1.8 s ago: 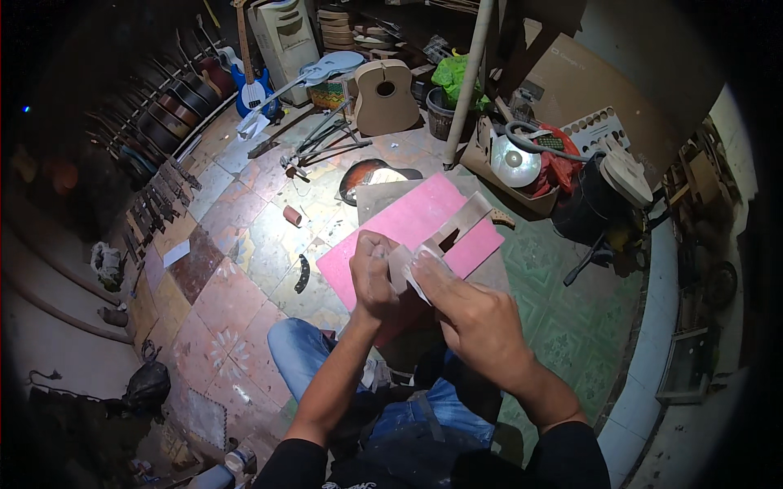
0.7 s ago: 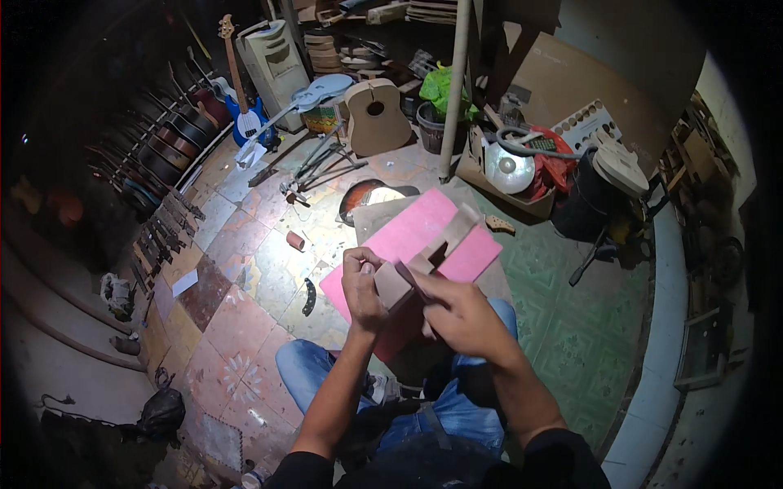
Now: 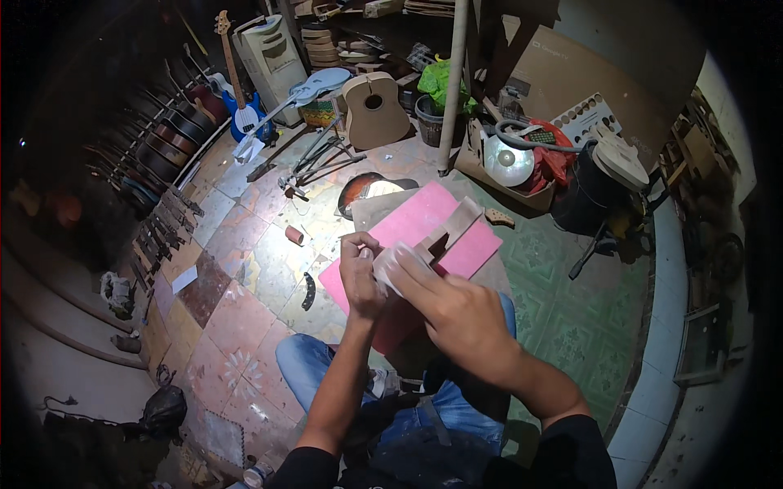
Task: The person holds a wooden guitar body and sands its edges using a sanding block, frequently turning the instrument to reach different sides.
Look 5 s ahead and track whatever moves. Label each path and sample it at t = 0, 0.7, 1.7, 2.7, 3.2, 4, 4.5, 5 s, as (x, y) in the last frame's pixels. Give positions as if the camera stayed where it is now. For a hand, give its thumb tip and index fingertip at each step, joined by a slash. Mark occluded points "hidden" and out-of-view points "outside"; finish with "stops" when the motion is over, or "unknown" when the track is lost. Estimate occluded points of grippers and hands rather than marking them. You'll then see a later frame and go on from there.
unfinished wooden electric guitar body: (431, 249) (396, 265) (395, 267) (399, 262) (401, 260) (436, 252) stops
reddish-brown sandpaper: (391, 267) (466, 305) (461, 334) (456, 338) (449, 332) (407, 267) (396, 260) (414, 261)
left hand: (366, 256)/(378, 249) (339, 244)/(346, 248) (341, 249)/(341, 250) (349, 247)/(360, 253) (352, 240)/(369, 256) (431, 310)/(412, 253) (420, 301)/(394, 216) (425, 306)/(390, 211)
right hand: (427, 301)/(395, 268) (486, 335)/(463, 298) (475, 356)/(457, 326) (469, 359)/(450, 327) (462, 354)/(442, 321) (445, 317)/(410, 287) (432, 306)/(397, 270) (441, 309)/(404, 264)

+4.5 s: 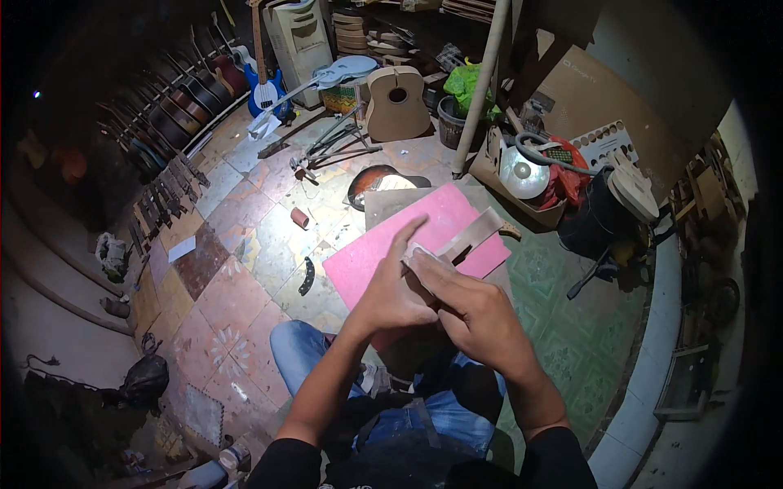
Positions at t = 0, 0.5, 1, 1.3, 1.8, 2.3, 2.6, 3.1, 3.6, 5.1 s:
unfinished wooden electric guitar body: (450, 254) (456, 256) (457, 252) (439, 258) (437, 247) (440, 232) (442, 239) (424, 260) (416, 259) (434, 246)
reddish-brown sandpaper: (416, 259) (432, 263) (431, 266) (463, 289) (442, 211) (478, 148) (495, 146) (503, 227) (481, 245) (391, 250)
white sanding block: (449, 317) (449, 317) (449, 317) (449, 317) (449, 317) (449, 317) (449, 317) (449, 317) (449, 317) (404, 270)
left hand: (431, 303)/(417, 214) (437, 309)/(412, 209) (446, 307)/(422, 206) (423, 284)/(417, 245) (413, 238)/(412, 214) (395, 291)/(388, 265) (389, 301)/(378, 280) (362, 297)/(351, 277) (365, 277)/(350, 258) (372, 239)/(364, 232)
right hand: (446, 310)/(417, 269) (453, 313)/(421, 264) (453, 306)/(430, 270) (488, 328)/(465, 295) (437, 238)/(443, 201) (472, 158)/(469, 152) (501, 154)/(491, 154) (505, 201)/(497, 206) (485, 251)/(481, 247) (426, 262)/(413, 232)

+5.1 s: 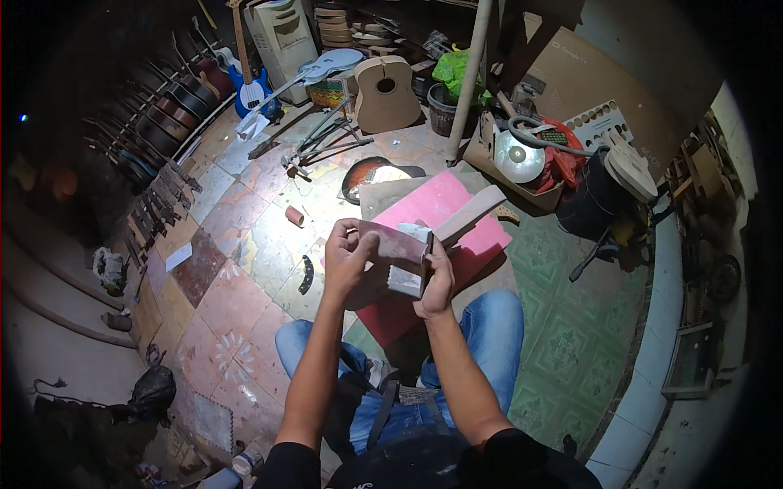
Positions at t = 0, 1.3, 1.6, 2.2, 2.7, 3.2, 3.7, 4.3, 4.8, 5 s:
unfinished wooden electric guitar body: (438, 237) (436, 237) (438, 241) (430, 246) (434, 244) (434, 245) (426, 246) (425, 247) (434, 258) (439, 255)
reddish-brown sandpaper: (394, 243) (399, 247) (405, 264) (463, 225) (503, 201) (498, 202) (467, 221) (456, 224) (473, 233) (497, 210)
white sanding block: (409, 263) (402, 266) (410, 274) (467, 222) (505, 198) (499, 199) (468, 218) (458, 221) (475, 231) (499, 209)
left hand: (374, 233)/(365, 226) (389, 246)/(379, 229) (383, 258)/(366, 230) (394, 280)/(375, 256) (396, 280)/(378, 260) (399, 277)/(379, 257) (395, 274)/(375, 255) (398, 278)/(378, 260) (404, 292)/(386, 272) (408, 290)/(390, 269)
right hand: (432, 254)/(416, 223) (412, 243)/(398, 232) (425, 251)/(400, 241) (458, 239)/(459, 213) (492, 216)/(498, 194) (490, 216)/(494, 192) (475, 227)/(475, 203) (463, 235)/(460, 211) (471, 247)/(470, 219) (480, 236)/(483, 210)

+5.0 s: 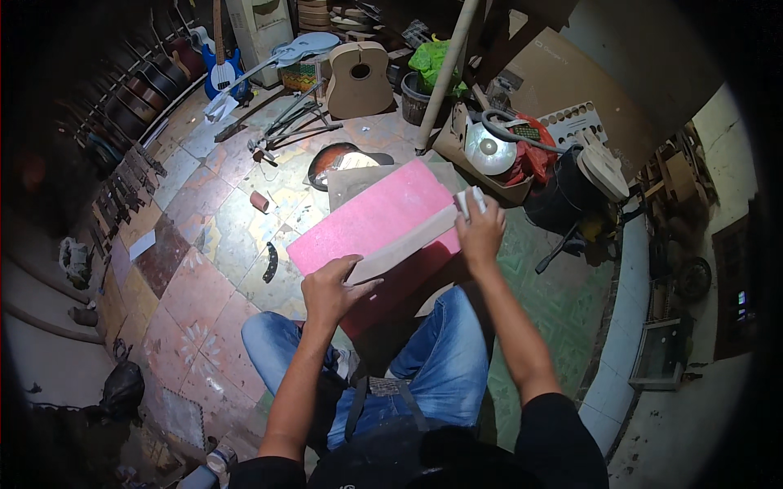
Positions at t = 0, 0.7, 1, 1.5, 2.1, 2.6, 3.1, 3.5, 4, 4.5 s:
unfinished wooden electric guitar body: (409, 246) (408, 240) (407, 238) (407, 234) (407, 243) (424, 241) (388, 246) (372, 238) (379, 286) (385, 307)
reddish-brown sandpaper: (467, 202) (378, 268) (375, 267) (383, 255) (497, 185) (534, 223) (467, 248) (449, 233) (443, 264) (415, 288)
white sanding block: (471, 202) (385, 267) (382, 266) (389, 255) (500, 197) (529, 241) (458, 272) (446, 254) (445, 278) (422, 285)
left hand: (376, 281)/(357, 259) (368, 277)/(349, 255) (367, 276)/(346, 254) (365, 271)/(344, 251) (355, 287)/(332, 264) (324, 257)/(324, 228) (439, 300)/(380, 232) (375, 215)/(332, 206) (384, 248)/(353, 218) (362, 289)/(361, 259)
right hand: (449, 227)/(453, 201) (381, 280)/(383, 248) (386, 272)/(391, 240) (385, 270)/(388, 237) (508, 184)/(495, 180) (550, 230)/(519, 211) (500, 263)/(470, 233) (475, 239)/(442, 229) (455, 271)/(448, 244) (424, 302)/(427, 253)

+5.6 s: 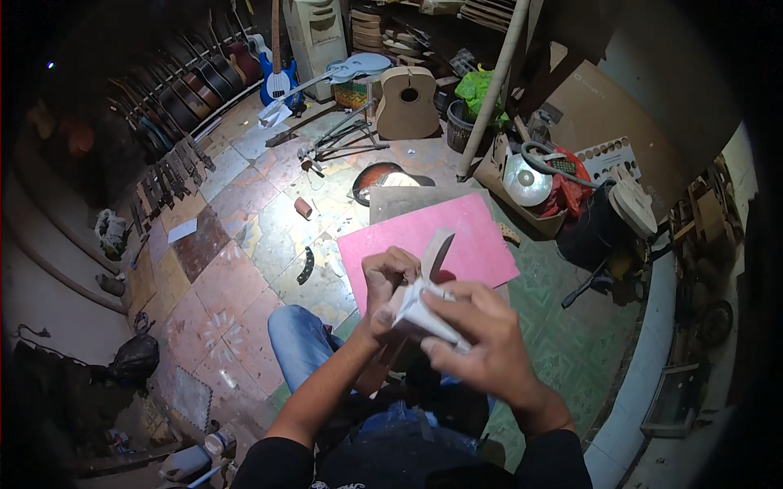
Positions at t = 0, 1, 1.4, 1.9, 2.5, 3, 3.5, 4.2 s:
unfinished wooden electric guitar body: (401, 320) (409, 309) (404, 307) (412, 312) (407, 314) (416, 303) (420, 300) (422, 298)
reddish-brown sandpaper: (418, 323) (434, 259) (407, 306) (439, 282) (429, 303) (453, 279) (462, 254) (455, 270)
white sanding block: (428, 317) (441, 256) (416, 301) (449, 280) (438, 301) (462, 274) (473, 253) (460, 261)
left hand: (390, 307)/(395, 261) (379, 272)/(392, 256) (379, 270)/(396, 258) (389, 286)/(420, 258) (379, 273)/(423, 248) (386, 255)/(425, 239) (390, 261)/(426, 248) (412, 231)/(423, 230)
right hand: (436, 326)/(436, 277) (421, 285)/(439, 250) (415, 318)/(430, 275) (448, 315)/(448, 268) (439, 321)/(448, 271) (448, 310)/(464, 260) (456, 288)/(467, 243) (437, 282)/(475, 251)

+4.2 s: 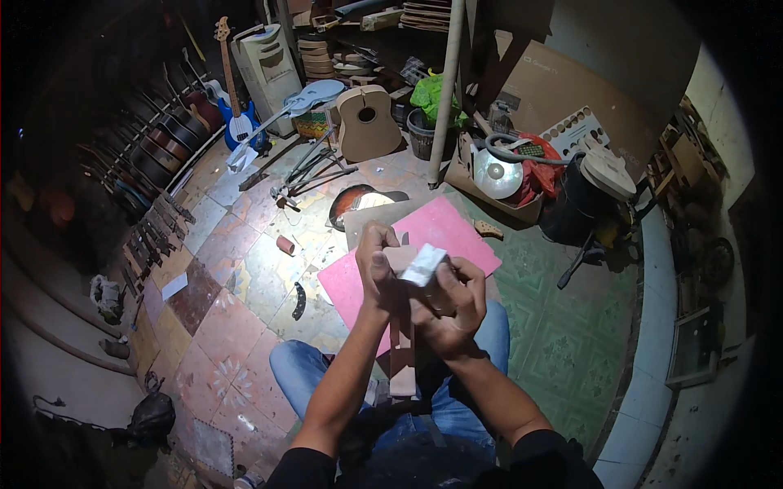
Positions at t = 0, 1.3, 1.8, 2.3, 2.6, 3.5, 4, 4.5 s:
unfinished wooden electric guitar body: (400, 315) (406, 315) (410, 316) (419, 301) (417, 312) (426, 307) (429, 311) (418, 312)
reddish-brown sandpaper: (422, 284) (444, 275) (467, 261) (431, 256) (417, 275) (429, 258) (433, 262) (432, 275)
white sanding block: (426, 274) (452, 268) (476, 260) (444, 254) (430, 272) (446, 251) (449, 256) (445, 271)
left hand: (374, 254)/(390, 249) (383, 248)/(415, 245) (434, 273)/(415, 239) (430, 260)/(408, 241) (430, 262)/(412, 244) (430, 265)/(415, 244) (439, 268)/(422, 247) (425, 270)/(406, 252)
right hand: (409, 298)/(437, 262) (440, 288)/(462, 250) (465, 278)/(478, 237) (431, 288)/(442, 244) (432, 297)/(437, 253) (445, 273)/(449, 229) (449, 282)/(451, 240) (444, 289)/(450, 242)

